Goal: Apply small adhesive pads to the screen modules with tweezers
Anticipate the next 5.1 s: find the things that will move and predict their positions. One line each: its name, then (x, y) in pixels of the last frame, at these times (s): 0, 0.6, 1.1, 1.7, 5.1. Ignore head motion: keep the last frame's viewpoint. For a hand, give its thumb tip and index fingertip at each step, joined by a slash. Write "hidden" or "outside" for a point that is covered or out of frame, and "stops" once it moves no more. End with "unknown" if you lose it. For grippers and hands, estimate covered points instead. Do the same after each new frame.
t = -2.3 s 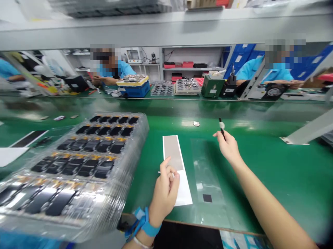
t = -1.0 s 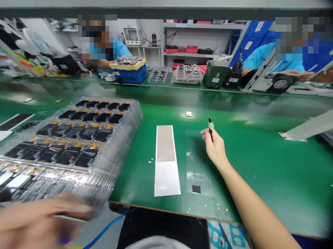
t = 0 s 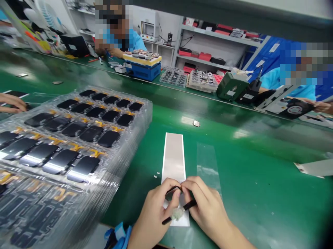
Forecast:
black tweezers with tape wrap: (181, 210) (161, 167) (195, 173) (200, 183) (214, 176)
black screen module with orange flex cable: (173, 193) (189, 227) (169, 193) (173, 194) (177, 195)
left hand: (179, 190)/(181, 195) (190, 233)/(201, 238) (172, 194)/(174, 193) (176, 193)/(173, 194) (186, 197)/(186, 200)
right hand: (186, 190)/(179, 189) (158, 169)/(161, 174) (175, 181)/(179, 186) (181, 190)/(181, 200) (208, 175)/(199, 181)

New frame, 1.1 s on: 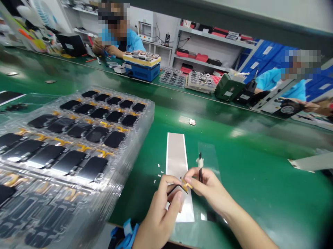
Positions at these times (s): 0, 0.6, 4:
black tweezers with tape wrap: (200, 170) (205, 180) (218, 173)
black screen module with orange flex cable: (176, 190) (180, 191) (183, 192)
left hand: (180, 191)/(181, 190) (183, 190)/(179, 192) (192, 194)/(192, 196)
right hand: (182, 178)/(185, 183) (188, 187)/(187, 197) (213, 172)/(204, 178)

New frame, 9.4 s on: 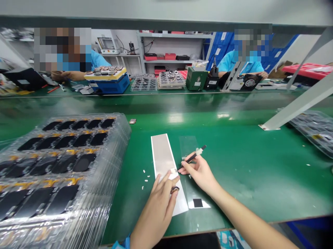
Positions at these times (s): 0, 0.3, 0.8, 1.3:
black tweezers with tape wrap: (191, 158) (195, 156) (189, 160) (200, 178)
black screen module with orange flex cable: (174, 190) (174, 189) (175, 189) (167, 189)
white backing sheet of gray adhesive pads: (166, 171) (166, 170) (167, 172) (176, 178)
small gray adhesive pad: hidden hidden (173, 176) (169, 191)
left hand: (176, 191)/(181, 186) (175, 192)/(180, 180) (177, 191)/(183, 182) (165, 177)/(167, 182)
right hand: (181, 162)/(187, 160) (184, 159)/(189, 159) (181, 161)/(185, 160) (187, 180)/(191, 179)

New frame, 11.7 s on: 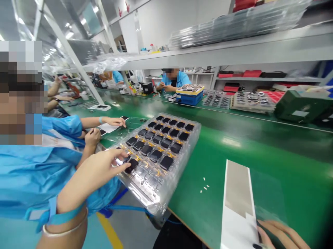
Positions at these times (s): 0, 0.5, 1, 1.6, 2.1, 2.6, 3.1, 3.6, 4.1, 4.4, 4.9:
black tweezers with tape wrap: hidden hidden outside (240, 229) (233, 204) (239, 191) (240, 192) (240, 198) (255, 186) (289, 223) (290, 227)
black screen module with orange flex cable: (131, 165) (132, 165) (167, 179) (217, 201) (212, 195) (212, 193) (213, 197) (213, 195) (213, 199) (239, 234) hidden

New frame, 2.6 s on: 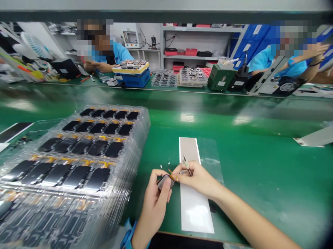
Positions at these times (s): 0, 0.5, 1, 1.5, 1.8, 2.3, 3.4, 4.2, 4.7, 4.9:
black tweezers with tape wrap: (188, 168) (190, 168) (190, 174) (199, 158) (222, 173) (222, 176) (229, 195) (229, 195) (229, 196) (248, 202)
black screen module with orange flex cable: (165, 183) (168, 184) (167, 184) (169, 187) (193, 204) hidden (188, 188) (191, 189) (188, 189) (186, 188)
small gray adhesive pad: hidden hidden hidden hidden hidden (195, 180) (190, 191) (192, 192) (190, 191) (187, 189)
left hand: (169, 176)/(168, 181) (170, 180)/(169, 184) (167, 180)/(169, 184) (172, 184)/(172, 188) (193, 204)/(200, 195) (193, 204)/(200, 205) (185, 177)/(188, 182) (189, 180)/(192, 185) (191, 182)/(189, 186) (192, 184)/(187, 186)
right hand: (170, 175)/(172, 181) (171, 178)/(175, 184) (172, 178)/(174, 185) (191, 164)/(189, 174) (212, 170)/(208, 176) (209, 174)/(210, 177) (213, 190)/(215, 194) (213, 189)/(215, 191) (212, 191)/(214, 192) (229, 193)/(234, 195)

